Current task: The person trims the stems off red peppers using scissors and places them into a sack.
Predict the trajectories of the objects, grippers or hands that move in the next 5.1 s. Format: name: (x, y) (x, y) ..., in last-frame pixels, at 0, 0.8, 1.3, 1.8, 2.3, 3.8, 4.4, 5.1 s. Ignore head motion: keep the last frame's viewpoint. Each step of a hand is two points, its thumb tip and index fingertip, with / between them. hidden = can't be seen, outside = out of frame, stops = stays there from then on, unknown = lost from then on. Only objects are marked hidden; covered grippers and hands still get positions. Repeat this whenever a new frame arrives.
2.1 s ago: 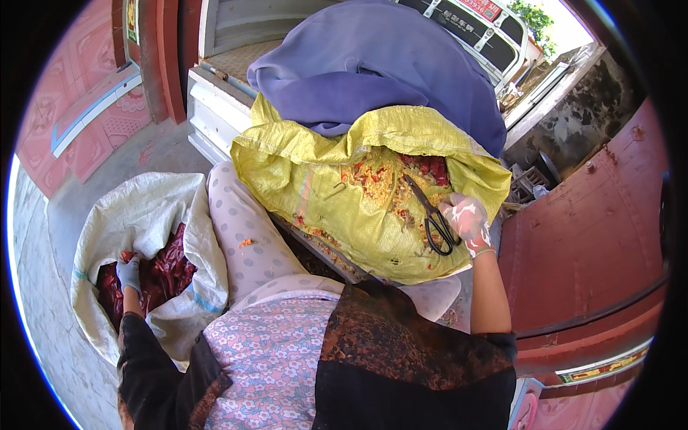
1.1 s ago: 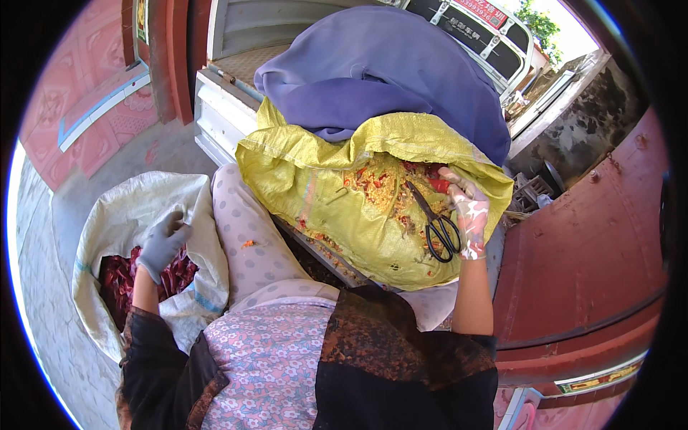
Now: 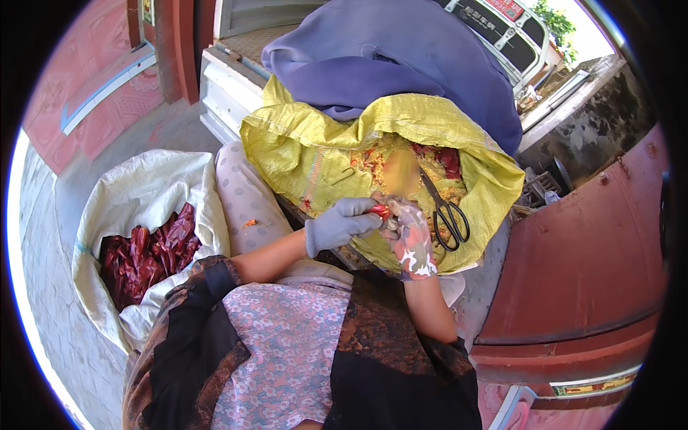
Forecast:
dried red pepper: (377, 212) (366, 213) (370, 217) (366, 214) (372, 207) (369, 200) (365, 197) (357, 192)
dried red pepper: hidden hidden hidden hidden (456, 174) (385, 207) (386, 209) (380, 198)
left hand: (381, 221)/(382, 228) (373, 231)/(382, 220) (380, 232)/(388, 232) (379, 229)/(387, 227) (386, 224)/(393, 206) (380, 214)/(384, 222) (388, 209)/(379, 218) (376, 197)/(381, 207)
right hand: (391, 202)/(384, 201) (452, 169)/(448, 161) (446, 166)/(446, 156) (450, 166)/(451, 155) (466, 166)/(462, 162) (397, 200)/(394, 198) (395, 203)/(393, 200) (432, 173)/(428, 168)

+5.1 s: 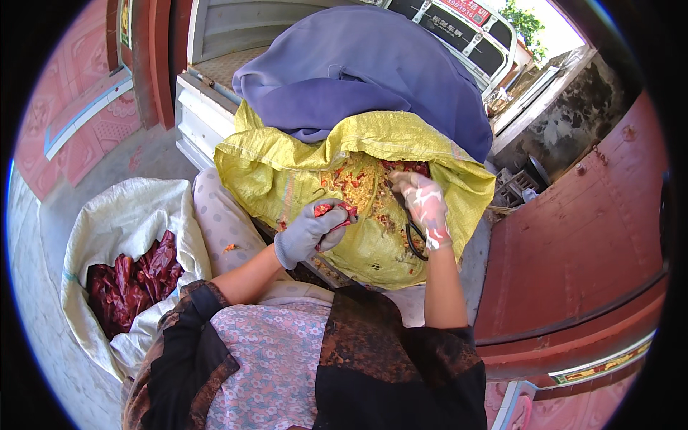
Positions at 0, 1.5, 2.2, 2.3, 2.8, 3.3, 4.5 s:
dried red pepper: (324, 210) (343, 206) (344, 209) (345, 209) (342, 205) (334, 202) (333, 196)
left hand: (342, 213)/(348, 222) (368, 215)/(364, 204) (358, 221)/(352, 232) (359, 218)/(353, 231) (357, 215)/(363, 217) (347, 212)/(361, 212) (358, 214)/(356, 201)
right hand: (398, 183)/(394, 178) (362, 223)/(362, 219) (367, 210)/(368, 206) (368, 207)/(369, 205) (368, 207)/(369, 203) (414, 228)/(418, 221) (405, 207)/(406, 194)

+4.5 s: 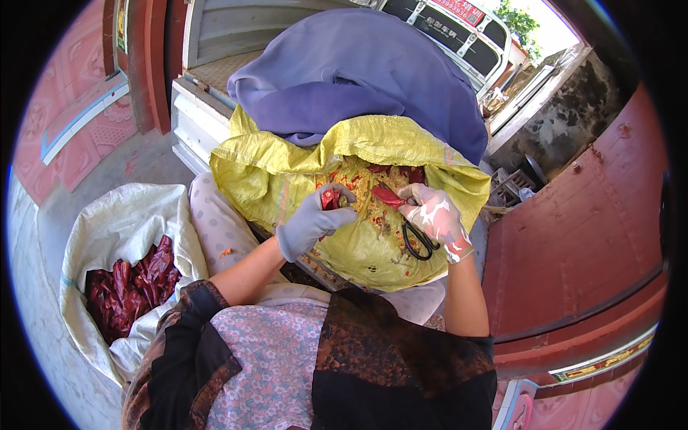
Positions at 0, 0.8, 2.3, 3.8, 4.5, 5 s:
dried red pepper: (329, 199) (338, 215) (334, 223) hidden hidden hidden
dried red pepper: (388, 198) (356, 218) (340, 225) hidden hidden hidden
dried red pepper: hidden hidden hidden (415, 174) (333, 244) (339, 229)
left hand: (354, 217)/(352, 204) (353, 233)/(352, 233) (357, 230)/(349, 238) (144, 253)/(135, 240) (340, 218)/(350, 231) (347, 223)/(352, 237)
right hand: (401, 209)/(402, 197) (355, 223)/(356, 209) (358, 218)/(358, 224) (413, 181)/(413, 171) (341, 246)/(334, 235) (356, 220)/(356, 205)

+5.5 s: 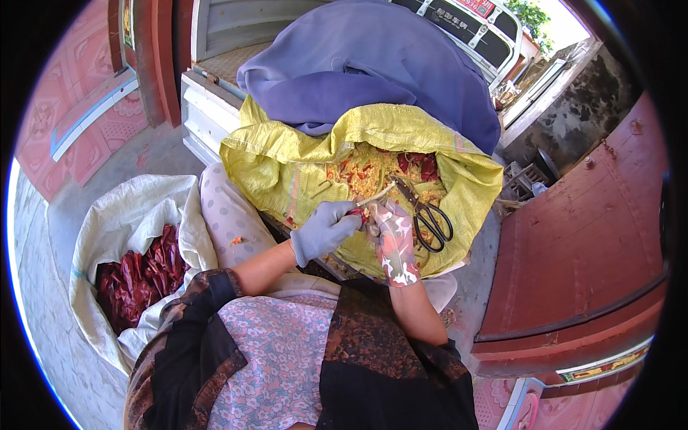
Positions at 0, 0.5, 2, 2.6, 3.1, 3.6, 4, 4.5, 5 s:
dried red pepper: (357, 215) (336, 201) (341, 216) (340, 221) (325, 197) (340, 202) (337, 202) (340, 209) (333, 207)
dried red pepper: hidden hidden (351, 213) (356, 219) (340, 193) hidden hidden hidden hidden
dried red pepper: hidden hidden hidden hidden hidden (369, 208) (356, 202) (362, 212) (353, 209)
left hand: (356, 219)/(353, 229) (337, 201)/(347, 208) (368, 229)/(364, 233) (356, 230)/(356, 228) (346, 207)/(350, 209) (358, 211)/(364, 207) (355, 215)/(358, 208) (360, 223)/(361, 221) (354, 220)/(342, 226)
right hand: (371, 203)/(365, 202) (412, 184)/(407, 178) (364, 207)/(362, 201) (385, 198)/(377, 187) (411, 166)/(414, 170) (366, 221)/(374, 228) (370, 214)/(378, 215) (371, 211)/(372, 198) (362, 207)/(363, 204)

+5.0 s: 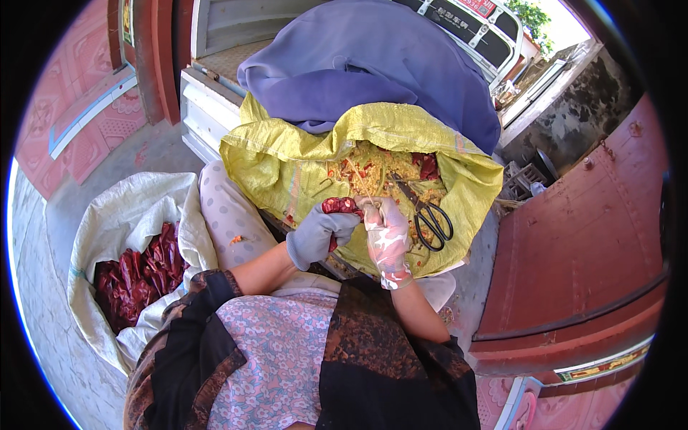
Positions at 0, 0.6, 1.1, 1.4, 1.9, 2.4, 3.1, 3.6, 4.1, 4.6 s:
dried red pepper: (334, 206) (328, 200) (323, 195) (327, 198) (326, 194) (329, 189) (319, 173) (323, 188) (331, 190) (341, 200)
dried red pepper: hidden hidden hidden hidden (418, 172) (373, 204) (352, 196) (353, 194) (346, 213) (358, 206)
left hand: (356, 219)/(343, 225) (343, 208)/(330, 216) (335, 201)/(344, 206) (340, 201)/(350, 205) (338, 200)/(350, 197) (344, 192)/(359, 187) (343, 183)/(346, 174) (347, 198)/(348, 181) (337, 192)/(358, 195) (358, 220)/(358, 214)
right hand: (363, 207)/(364, 203) (386, 211)/(381, 218) (391, 149)/(391, 147) (398, 150)/(405, 146) (418, 177)/(419, 168) (386, 211)/(369, 193) (366, 192)/(377, 169) (368, 190)/(370, 192) (367, 205)/(366, 195) (369, 196)/(367, 201)

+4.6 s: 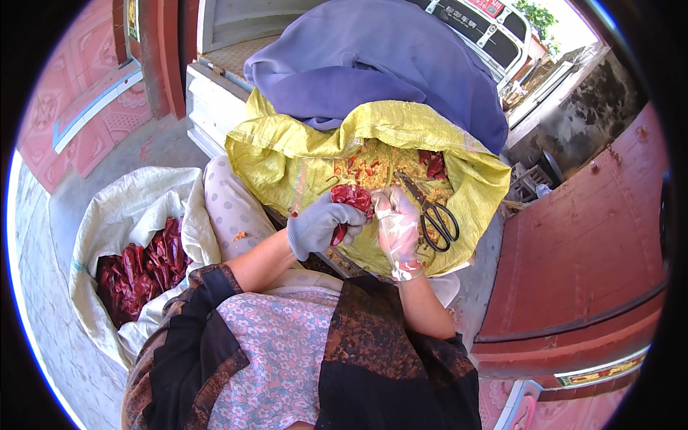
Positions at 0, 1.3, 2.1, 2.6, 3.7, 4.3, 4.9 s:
dried red pepper: (346, 198) (140, 231) hidden hidden hidden hidden hidden
dried red pepper: hidden (431, 167) (411, 180) (361, 203) (375, 212) (371, 211) (366, 214)
left hand: (364, 218)/(364, 212) (149, 239)/(150, 237) (179, 230)/(172, 216) (363, 223)/(370, 216) (382, 227)/(379, 227) (378, 225)/(382, 219) (367, 223)/(372, 211)
right hand: (375, 194)/(373, 199) (443, 168)/(434, 152) (424, 188)/(419, 171) (377, 218)/(371, 190) (385, 203)/(384, 204) (405, 202)/(397, 194) (380, 216)/(384, 212)

